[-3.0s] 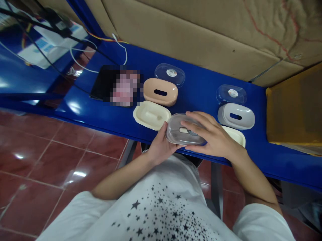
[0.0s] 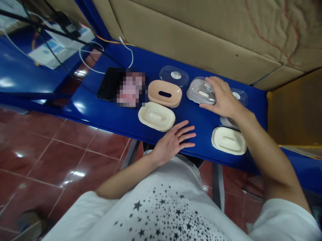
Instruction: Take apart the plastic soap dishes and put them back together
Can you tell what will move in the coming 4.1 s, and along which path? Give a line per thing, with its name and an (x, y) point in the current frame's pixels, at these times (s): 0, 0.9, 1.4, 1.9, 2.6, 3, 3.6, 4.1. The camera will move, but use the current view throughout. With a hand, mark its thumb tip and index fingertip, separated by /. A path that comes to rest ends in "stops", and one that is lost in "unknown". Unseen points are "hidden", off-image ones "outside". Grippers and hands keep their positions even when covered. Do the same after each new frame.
cream soap dish base: (229, 141) (201, 137) (195, 134) hidden hidden hidden hidden hidden
grey slotted soap dish tray: (229, 121) (229, 121) (231, 117) (196, 132) (193, 132) (195, 135) (197, 136) (194, 136)
clear soap dish lid with sticker: (237, 97) (237, 97) (237, 97) (237, 97) (237, 97) (234, 95) (217, 128) (198, 134)
left hand: (177, 125)/(188, 121) (186, 124)/(200, 129) (185, 121)/(195, 123) (184, 118)/(196, 123) (185, 121)/(193, 123) (185, 123)/(190, 124) (185, 119)/(198, 123) (184, 118)/(198, 120)
right hand: (199, 108)/(204, 80) (198, 156)/(194, 147) (227, 131)/(226, 118) (198, 148)/(188, 142) (195, 150)/(183, 142) (227, 108)/(238, 91) (221, 148)/(214, 118) (203, 150)/(194, 128)

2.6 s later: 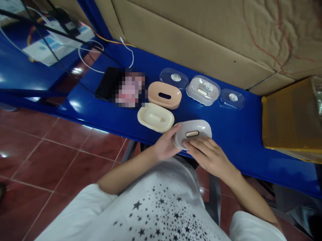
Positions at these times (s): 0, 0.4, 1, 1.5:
clear soap dish lid with sticker: (232, 99) (232, 99) (215, 130) (197, 136)
right hand: (194, 151)/(182, 144) (225, 111)/(235, 95) (219, 150)/(213, 121) (201, 152)/(194, 130)

